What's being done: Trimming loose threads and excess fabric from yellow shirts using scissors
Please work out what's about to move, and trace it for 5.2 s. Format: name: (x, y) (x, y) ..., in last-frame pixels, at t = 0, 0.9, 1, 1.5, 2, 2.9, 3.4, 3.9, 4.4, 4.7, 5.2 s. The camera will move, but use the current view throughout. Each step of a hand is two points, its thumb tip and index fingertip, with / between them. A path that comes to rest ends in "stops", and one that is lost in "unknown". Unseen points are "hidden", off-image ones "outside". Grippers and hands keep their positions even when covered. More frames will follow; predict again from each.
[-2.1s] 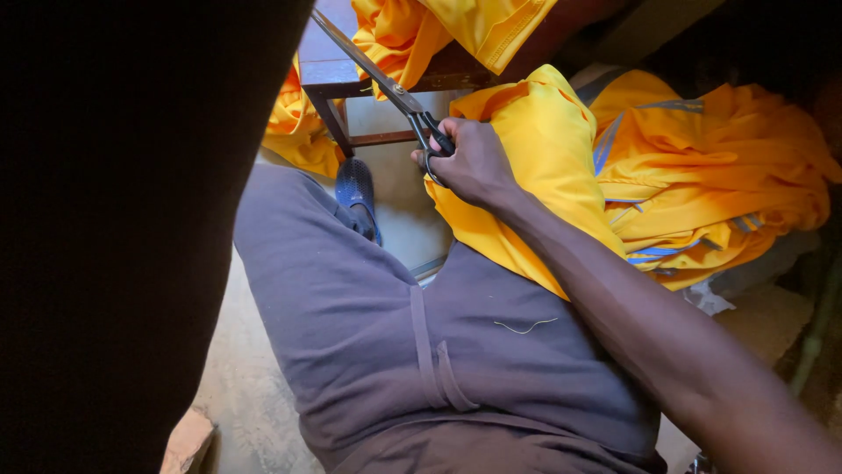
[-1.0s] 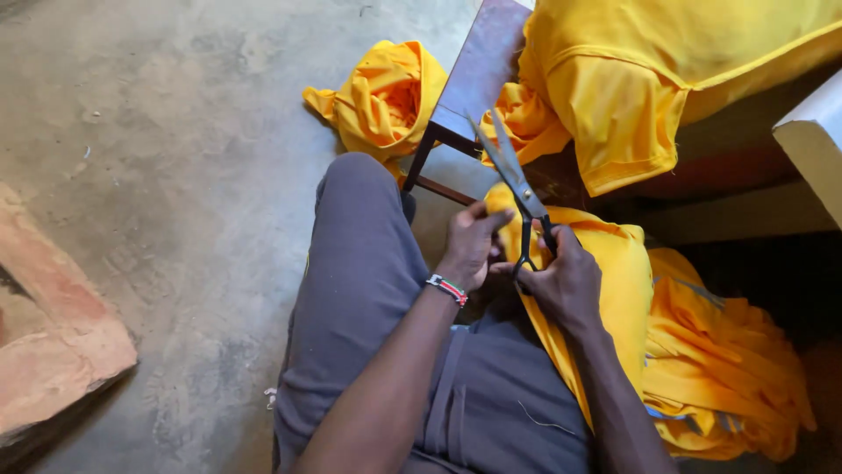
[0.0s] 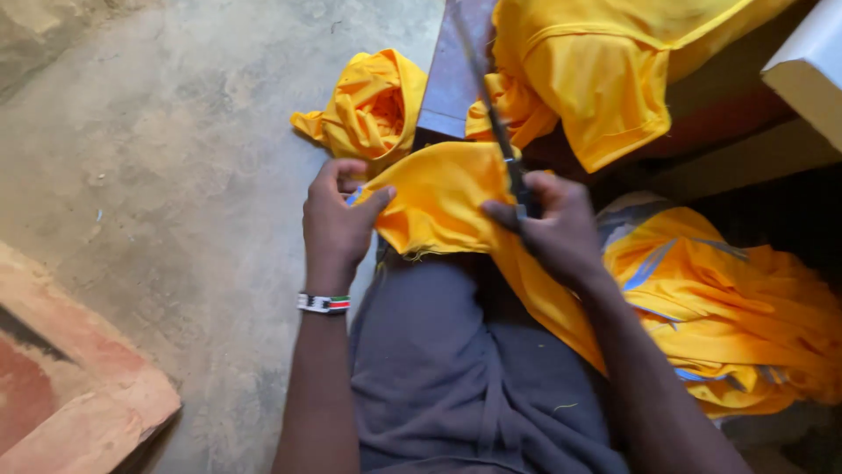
large black-handled scissors: (501, 138) (512, 129) (520, 129) (449, 139) (463, 139) (476, 180) (531, 220) (529, 232) (450, 172) (466, 152) (467, 150)
yellow shirt with striped sleeves: (487, 217) (489, 208) (493, 213) (492, 233) (516, 236) (530, 220) (535, 241) (530, 228) (520, 203) (511, 215) (511, 212)
left hand: (392, 189)/(364, 170) (433, 214)/(415, 225) (426, 214)/(425, 235) (396, 230)/(380, 221) (429, 265)/(434, 247) (437, 227)/(444, 220) (431, 202)/(434, 204) (417, 195)/(423, 187) (459, 266)/(427, 218) (402, 234)/(413, 225) (453, 226)/(451, 222)
right hand: (487, 210)/(511, 205) (515, 188)/(524, 192) (523, 191)/(534, 196) (454, 202)/(473, 204) (466, 204)/(492, 207) (490, 252)/(511, 236) (560, 288)/(597, 270) (571, 289)/(610, 272) (482, 231)/(487, 211) (467, 226)/(486, 218) (471, 226)/(488, 216)

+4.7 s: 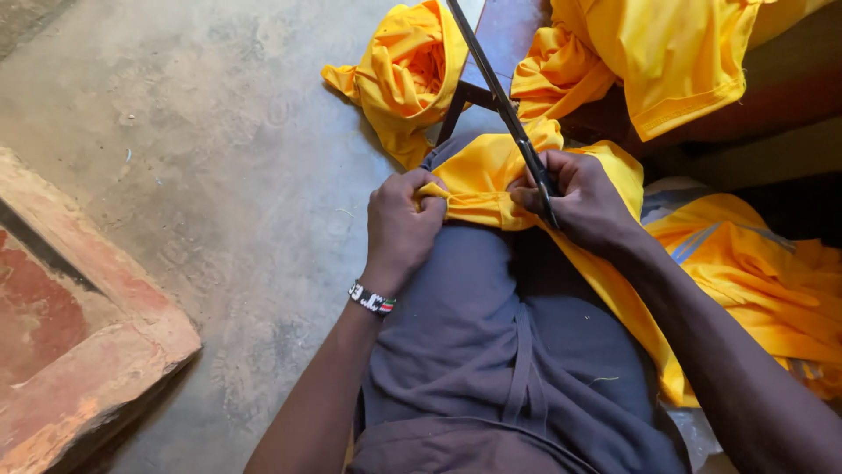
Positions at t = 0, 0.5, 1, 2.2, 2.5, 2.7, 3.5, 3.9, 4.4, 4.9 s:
large black-handled scissors: (510, 118) (510, 117) (498, 117) (493, 138) (495, 146) (503, 145) (500, 137) (521, 122) (515, 182) (510, 175)
yellow shirt with striped sleeves: (553, 191) (552, 188) (538, 187) (524, 178) (519, 188) (527, 191) (532, 184) (523, 187) (530, 194) (551, 199)
left hand: (432, 204)/(445, 195) (490, 199)/(488, 194) (358, 137)/(331, 204) (451, 203)/(419, 216) (437, 219)/(423, 196) (425, 227)/(415, 224) (462, 212)/(437, 212) (445, 158)/(461, 134) (410, 169)/(412, 154) (459, 179)/(432, 192)
right hand: (503, 200)/(525, 192) (506, 201)/(525, 191) (501, 206)/(521, 197) (492, 220)/(519, 212) (491, 221)/(515, 215) (498, 222)/(522, 217) (498, 215)/(522, 211) (514, 200)/(542, 195) (554, 236)/(583, 226) (544, 237)/(582, 228)

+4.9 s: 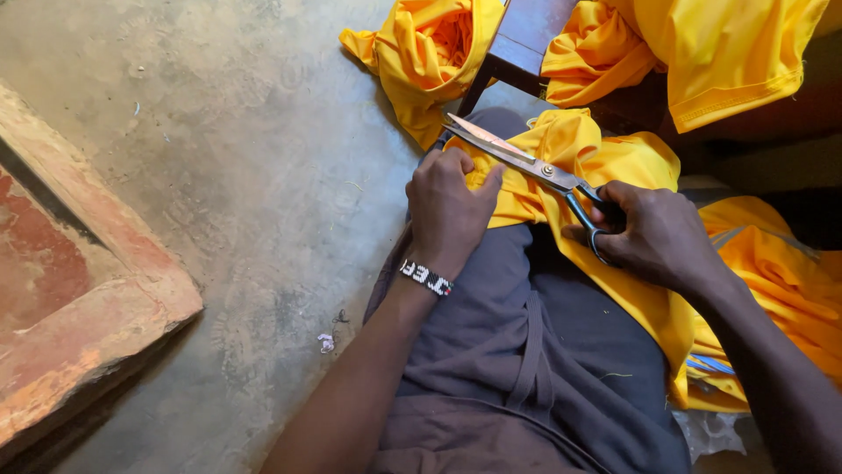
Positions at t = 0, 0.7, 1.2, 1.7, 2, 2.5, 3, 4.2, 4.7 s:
large black-handled scissors: (546, 170) (587, 184) (589, 190) (569, 183) (585, 190) (591, 194) (590, 199) (534, 152) (604, 187)
yellow shirt with striped sleeves: (592, 198) (576, 200) (575, 204) (592, 208) (597, 206) (589, 207) (585, 215) (567, 191) (583, 188)
left hand: (496, 168)/(466, 179) (463, 169)/(464, 172) (454, 166)/(453, 170) (471, 168)/(465, 176) (459, 192)/(464, 183) (455, 181)/(460, 187) (459, 180)/(456, 187) (463, 180)/(448, 156) (473, 151)/(476, 150)
right hand: (575, 236)/(616, 231) (612, 245)/(659, 230) (654, 241)/(688, 219) (646, 222)/(668, 199) (634, 248)/(673, 228) (634, 256)/(691, 243) (641, 267)/(690, 235) (557, 219)/(602, 210) (648, 254)/(673, 235)

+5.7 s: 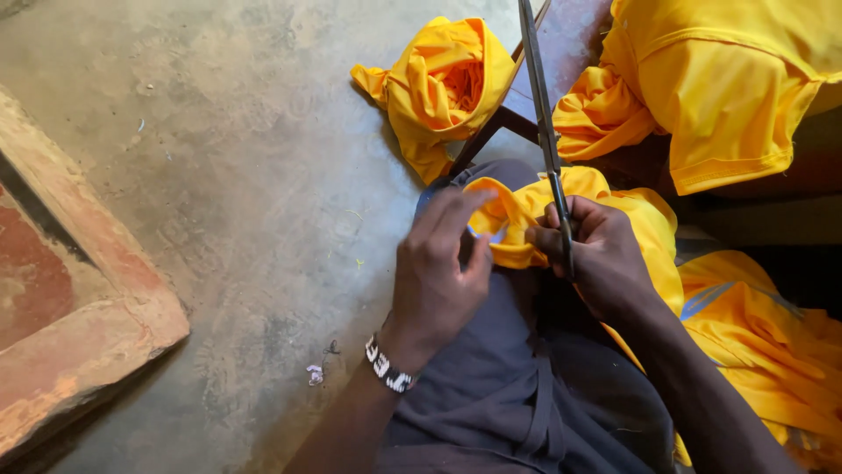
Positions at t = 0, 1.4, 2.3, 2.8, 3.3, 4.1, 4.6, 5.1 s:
large black-handled scissors: (549, 147) (559, 155) (539, 152) (554, 155) (574, 176) (589, 190) (597, 214) (615, 234)
yellow shirt with striped sleeves: (592, 230) (615, 247) (612, 246) (608, 248) (597, 258) stops
left hand: (481, 238)/(496, 185) (493, 206)/(500, 219) (493, 213)/(503, 221) (515, 228)/(532, 213) (488, 219)/(497, 209) (509, 221)/(507, 220) (490, 219)/(484, 224) (480, 205)/(478, 212)
right hand: (528, 237)/(551, 233) (539, 223)/(555, 224) (528, 226)/(545, 227) (542, 233)/(568, 230) (583, 250)/(616, 251) (591, 266)/(629, 269) (630, 287)/(656, 273) (689, 294)/(705, 272)

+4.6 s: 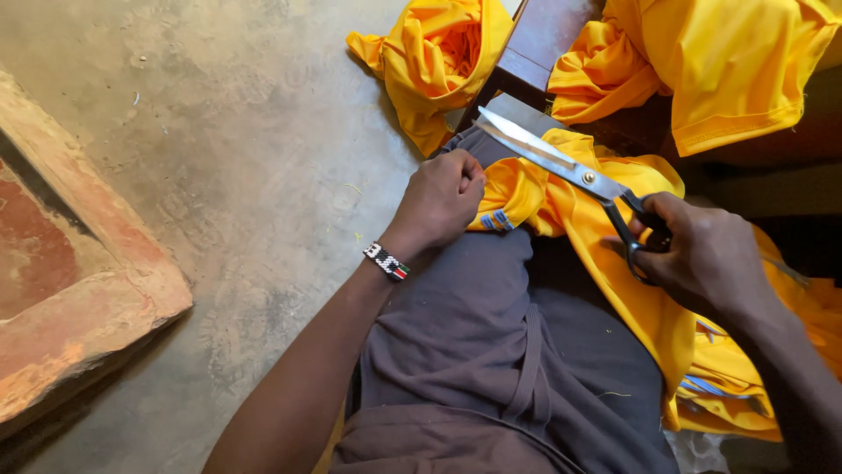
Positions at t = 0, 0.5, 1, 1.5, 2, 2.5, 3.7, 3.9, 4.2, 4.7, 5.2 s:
large black-handled scissors: (588, 176) (607, 197) (598, 198) (595, 197) (598, 195) (582, 199) (651, 168) (696, 210) (706, 243) (610, 151) (733, 242)
yellow shirt with striped sleeves: (592, 224) (591, 221) (593, 221) (594, 219) (595, 217) (594, 218) (623, 210) (670, 242) (683, 237) (648, 201) (720, 192)
left hand: (477, 183)/(472, 188) (467, 169)/(464, 175) (462, 167)/(464, 171) (468, 164)/(466, 165) (468, 162)/(469, 164) (471, 162)/(472, 167) (601, 181)/(601, 183) (662, 198)/(653, 188) (637, 212)/(630, 162) (565, 225)/(569, 184) (698, 202)/(676, 54)
right hand: (621, 250)/(648, 235) (681, 257)/(699, 233) (661, 263)/(695, 244) (647, 263)/(691, 240) (653, 269)/(694, 249) (660, 265)/(669, 246) (595, 259)/(619, 240) (642, 295)/(674, 292) (672, 320)/(699, 323) (578, 234)/(596, 232) (703, 329)/(743, 333)

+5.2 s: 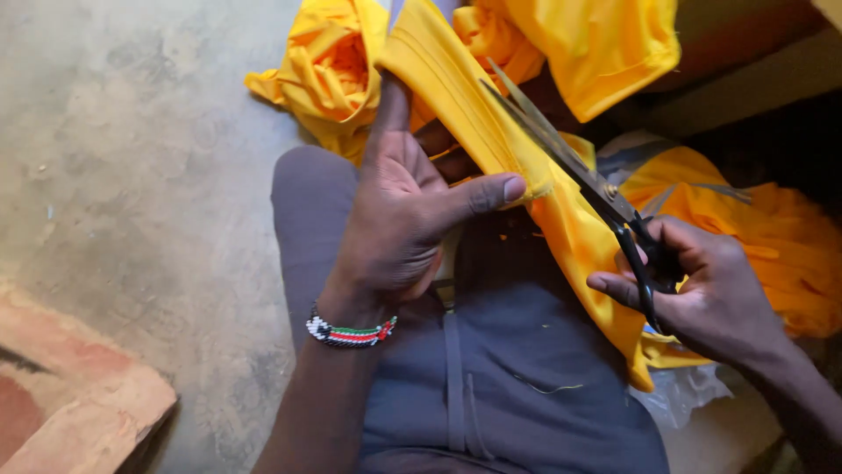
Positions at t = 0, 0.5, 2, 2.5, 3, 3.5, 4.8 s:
large black-handled scissors: (608, 198) (576, 264) (525, 245) (526, 243) (524, 233) (522, 237) (551, 192)
yellow shirt with striped sleeves: (533, 178) (522, 202) (485, 179) (485, 177) (486, 174) (484, 178) (490, 200)
left hand: (509, 197)/(452, 50) (503, 247)/(457, 161) (451, 237)/(438, 175) (452, 233)/(450, 193) (462, 229)/(443, 180) (444, 233)/(426, 170) (522, 314)/(518, 285)
right hand: (604, 290)/(641, 284) (580, 350)/(626, 336) (529, 337)/(584, 306) (545, 323)/(592, 306) (532, 328)/(587, 294) (529, 336)/(583, 298) (557, 269)/(563, 265)

